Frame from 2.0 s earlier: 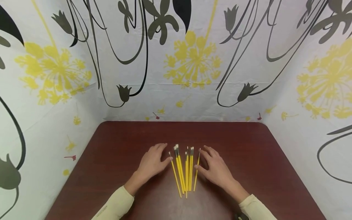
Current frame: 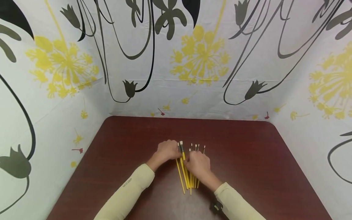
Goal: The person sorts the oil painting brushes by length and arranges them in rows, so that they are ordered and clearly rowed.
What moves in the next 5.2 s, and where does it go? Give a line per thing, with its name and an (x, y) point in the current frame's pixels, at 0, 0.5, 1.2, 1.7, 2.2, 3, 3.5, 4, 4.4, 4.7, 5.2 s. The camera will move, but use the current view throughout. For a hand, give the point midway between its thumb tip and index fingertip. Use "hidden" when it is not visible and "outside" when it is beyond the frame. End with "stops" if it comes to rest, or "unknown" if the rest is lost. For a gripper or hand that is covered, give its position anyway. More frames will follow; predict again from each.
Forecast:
thick yellow paintbrush: (183, 166) (182, 166) (180, 165) (179, 162) (178, 155) (176, 141) (177, 138) (177, 134) stops
thick yellow paintbrush: (185, 164) (185, 164) (184, 164) (185, 160) (186, 153) (185, 142) (184, 137) (184, 135) stops
left hand: (180, 155) (182, 156) (182, 156) (181, 153) (180, 147) (178, 135) (179, 130) (179, 128) (180, 129) stops
right hand: (190, 164) (190, 163) (190, 164) (190, 161) (191, 154) (190, 143) (188, 138) (187, 136) stops

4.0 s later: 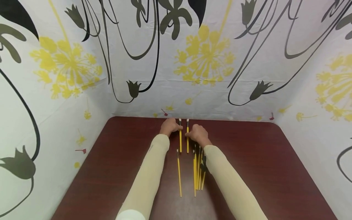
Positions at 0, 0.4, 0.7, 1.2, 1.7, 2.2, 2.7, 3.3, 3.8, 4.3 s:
left hand: (182, 129) (183, 129) (184, 130) (185, 130) (185, 131) (185, 130) (183, 129) (184, 132) (182, 148) (181, 158)
right hand: (191, 136) (191, 136) (191, 136) (191, 135) (191, 136) (192, 136) (202, 137) (210, 142) (213, 156) (213, 162)

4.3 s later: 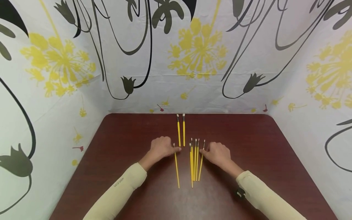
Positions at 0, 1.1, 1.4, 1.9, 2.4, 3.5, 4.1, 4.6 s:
thin yellow paintbrush: (202, 160) (201, 160) (203, 160) (204, 160) (204, 160) (189, 168) (186, 169) (185, 170)
left hand: (178, 151) (178, 157) (178, 156) (178, 157) (181, 158) (181, 160) stops
right hand: (209, 154) (208, 157) (208, 157) (208, 157) (209, 157) (193, 164) (189, 165) (190, 165)

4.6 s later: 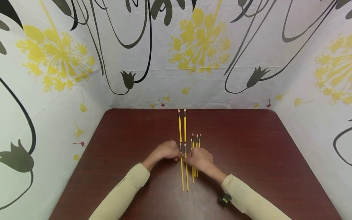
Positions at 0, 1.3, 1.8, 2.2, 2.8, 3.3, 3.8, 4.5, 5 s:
left hand: (182, 158) (182, 159) (182, 155) (188, 149) (194, 150) (193, 152) (192, 151) (193, 152) (195, 152)
right hand: (191, 162) (190, 163) (192, 160) (200, 153) (202, 151) (202, 152) (205, 155) stops

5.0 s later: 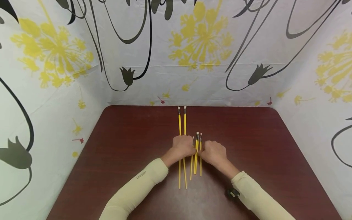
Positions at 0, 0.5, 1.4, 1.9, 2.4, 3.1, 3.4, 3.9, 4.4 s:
thin yellow paintbrush: (192, 158) (192, 158) (182, 162) (173, 165) stops
thin yellow paintbrush: (201, 155) (201, 155) (195, 162) (189, 165) stops
left hand: (195, 150) (195, 151) (184, 154) (175, 156) (175, 156) (176, 155) (175, 156) (182, 150) (196, 150)
right hand: (206, 153) (204, 154) (200, 162) (194, 166) (192, 166) (192, 166) (191, 165) (198, 153) (203, 149)

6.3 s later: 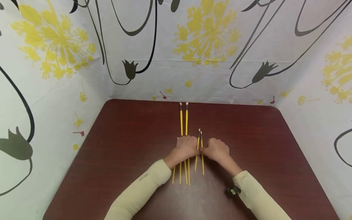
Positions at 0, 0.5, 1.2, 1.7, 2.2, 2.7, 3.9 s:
thin yellow paintbrush: (197, 150) (198, 150) (197, 147) (185, 148) (171, 153) (168, 156) (172, 159)
thin yellow paintbrush: (202, 153) (203, 153) (203, 153) (198, 157) (193, 161) stops
left hand: (200, 151) (199, 152) (197, 152) (185, 152) (171, 156) (167, 159) (170, 161)
right hand: (207, 153) (208, 153) (209, 153) (203, 157) (200, 161) stops

